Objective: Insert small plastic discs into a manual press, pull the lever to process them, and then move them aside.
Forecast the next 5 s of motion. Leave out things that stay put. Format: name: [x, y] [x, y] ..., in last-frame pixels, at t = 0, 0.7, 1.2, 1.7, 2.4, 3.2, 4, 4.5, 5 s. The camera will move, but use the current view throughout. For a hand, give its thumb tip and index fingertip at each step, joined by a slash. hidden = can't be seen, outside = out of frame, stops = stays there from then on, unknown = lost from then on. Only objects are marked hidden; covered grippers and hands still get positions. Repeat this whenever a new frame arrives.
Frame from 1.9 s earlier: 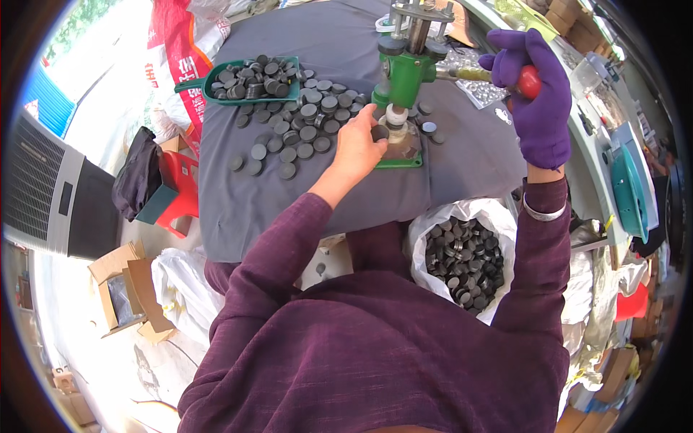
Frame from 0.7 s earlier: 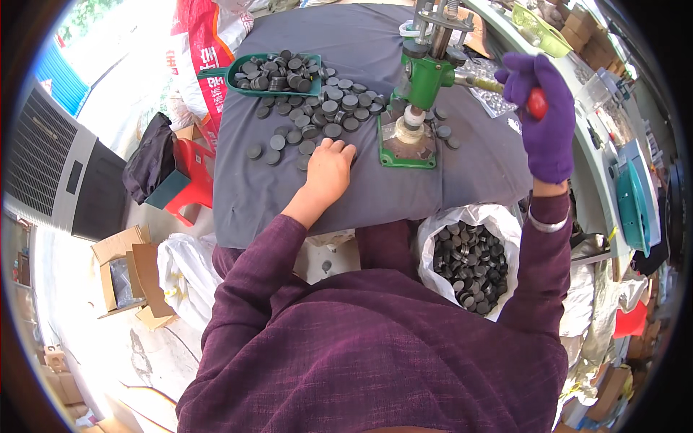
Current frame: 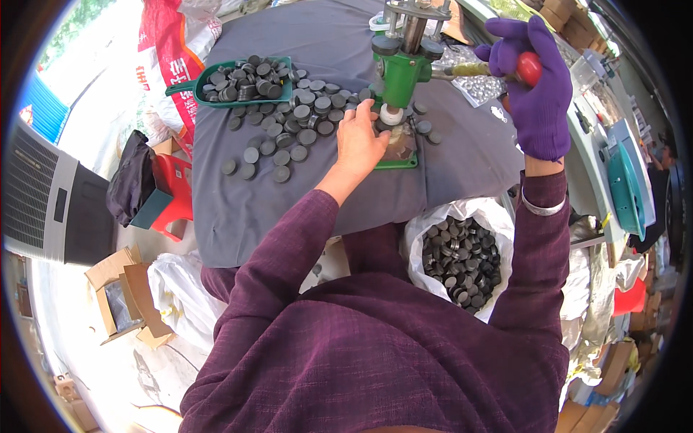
press lever with red knob: [481, 69] [468, 96] [486, 74] [486, 77] [477, 73] [482, 76] [485, 78] [485, 81] [477, 75]
left hand: [385, 134]/[371, 102] [364, 104]/[363, 87] [386, 105]/[381, 101] [376, 100]/[373, 93] [368, 97]/[372, 92] [336, 101]/[340, 91] [338, 102]/[341, 94] [335, 90]/[342, 82] [357, 105]/[352, 101]
right hand: [539, 29]/[491, 27] [501, 113]/[479, 119] [527, 78]/[502, 65] [496, 40]/[474, 54] [486, 33]/[466, 48] [495, 37]/[471, 50] [499, 41]/[473, 51] [534, 62]/[497, 45] [529, 73]/[506, 37]

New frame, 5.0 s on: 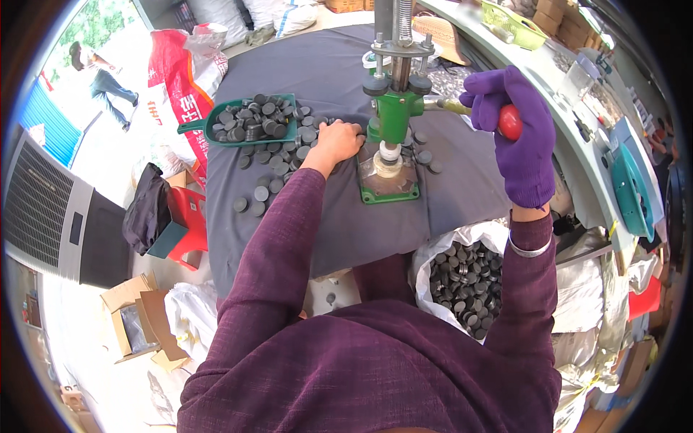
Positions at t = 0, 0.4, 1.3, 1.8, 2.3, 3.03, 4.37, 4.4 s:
dark gray plastic disc: hidden hidden hidden [332, 176] [344, 210] [385, 159] hidden hidden
left hand: [359, 139]/[355, 135] [341, 154]/[340, 149] [307, 183]/[278, 159] [329, 204]/[328, 199] [342, 221]/[343, 206] [389, 165]/[371, 135] [380, 174]/[368, 142] [384, 172]/[371, 139]
right hand: [513, 98]/[487, 64] [515, 76]/[473, 83] [520, 75]/[476, 80] [522, 73]/[484, 77] [520, 78]/[488, 77] [514, 55]/[468, 65] [522, 50]/[475, 59] [521, 49]/[475, 59]

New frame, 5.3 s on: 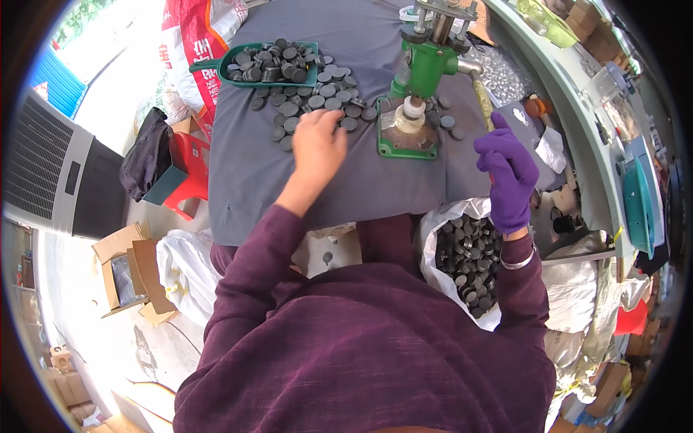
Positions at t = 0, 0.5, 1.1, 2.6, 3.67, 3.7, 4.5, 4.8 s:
press lever with red knob: [486, 111] [499, 69] [503, 71] [503, 72] [497, 72] [496, 72] [500, 71] [483, 103]
dark gray plastic disc: hidden [336, 143] [406, 117] hidden hidden hidden hidden hidden
dark gray plastic disc: hidden hidden [310, 154] [407, 116] hidden hidden hidden hidden
dark gray plastic disc: hidden hidden hidden hidden [309, 129] [310, 130] [406, 116] [402, 116]
left hand: [342, 131]/[339, 114] [335, 153]/[336, 141] [410, 125]/[393, 88] [415, 120]/[392, 78] [318, 150]/[317, 141] [318, 151]/[318, 141] [410, 124]/[394, 87] [410, 122]/[389, 85]
right hand: [493, 152]/[482, 146] [553, 37]/[510, 33] [566, 51]/[518, 42] [567, 52]/[515, 39] [553, 47]/[513, 40] [553, 44]/[512, 38] [565, 52]/[512, 42] [503, 145]/[484, 141]

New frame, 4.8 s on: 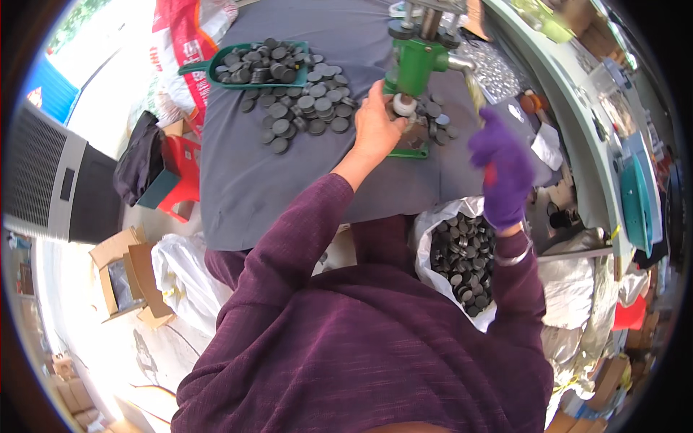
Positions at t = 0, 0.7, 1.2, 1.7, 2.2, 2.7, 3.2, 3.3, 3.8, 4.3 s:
press lever with red knob: [479, 103] [488, 77] [492, 71] [477, 97] [482, 88] [489, 71] [489, 70] [492, 71] [490, 72] [480, 111]
dark gray plastic disc: [279, 145] [291, 150] [382, 119] [393, 115] hidden hidden hidden hidden hidden hidden
dark gray plastic disc: hidden hidden hidden hidden [304, 152] [320, 151] [389, 117] [397, 115] [398, 112] hidden
left hand: [404, 120]/[383, 82] [294, 161]/[288, 146] [383, 128]/[375, 97] [402, 122]/[383, 87] [305, 166]/[300, 142] [321, 162]/[321, 141] [398, 124]/[378, 84] [404, 122]/[383, 81] [408, 119]/[385, 78] [389, 113]/[379, 82]
right hand: [500, 146]/[480, 142] [548, 65]/[509, 59] [555, 50]/[505, 47] [511, 137]/[484, 134] [518, 111]/[495, 104] [541, 56]/[507, 53] [550, 58]/[505, 55] [553, 61]/[507, 56] [557, 68]/[509, 62] [489, 162]/[473, 156]

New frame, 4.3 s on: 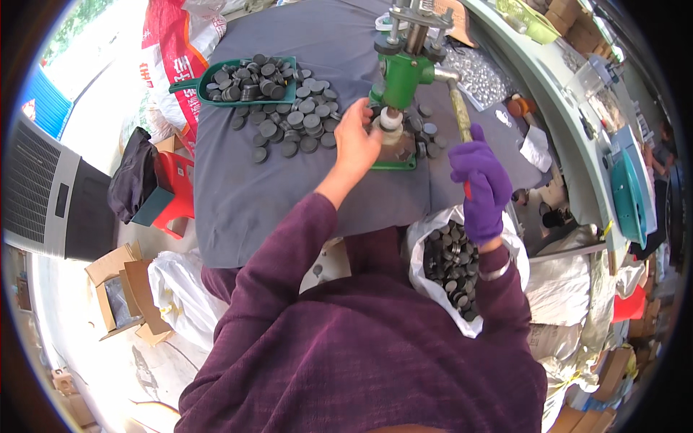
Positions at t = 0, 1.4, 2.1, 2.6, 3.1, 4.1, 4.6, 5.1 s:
press lever with red knob: [463, 121] [473, 81] [469, 82] [466, 80] [472, 82] [470, 84] stops
stack of dark gray plastic discs: hidden hidden [262, 153] [261, 153] [259, 160] [320, 167] [304, 171] [305, 147]
left hand: [375, 127]/[363, 96] [307, 97]/[315, 91] [337, 176]/[339, 151] [267, 161]/[252, 150] [254, 170]/[259, 156] [317, 176]/[322, 158] [316, 180]/[319, 161] [304, 162]/[304, 149]
right hand: [474, 171]/[458, 166] [528, 63]/[489, 67] [533, 59]/[488, 65] [532, 57]/[486, 62] [540, 60]/[490, 62] stops

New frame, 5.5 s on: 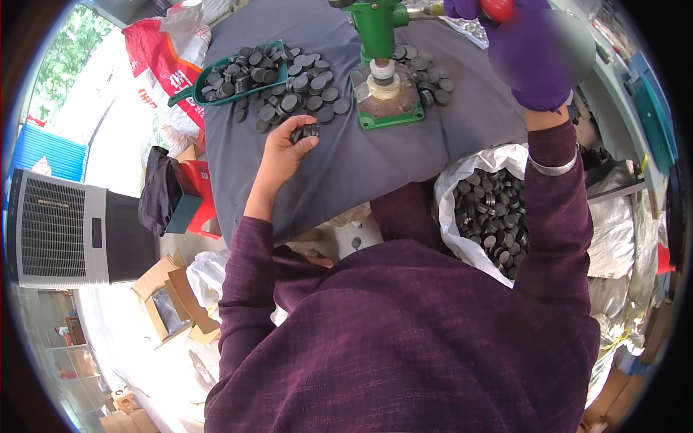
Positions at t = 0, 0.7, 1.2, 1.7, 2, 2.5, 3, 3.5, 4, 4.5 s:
stack of dark gray plastic discs: [305, 133] [330, 132] [253, 125] [254, 131] [249, 131] [242, 112] [249, 131] [264, 120] [248, 126] [312, 131]
left hand: [317, 140]/[315, 124] [332, 141]/[335, 120] [261, 130]/[252, 117] [265, 137]/[259, 125] [260, 135]/[256, 125] [242, 124]/[248, 104] [256, 139]/[249, 124] [266, 125]/[265, 112] [260, 133]/[256, 115] [315, 149]/[319, 118]

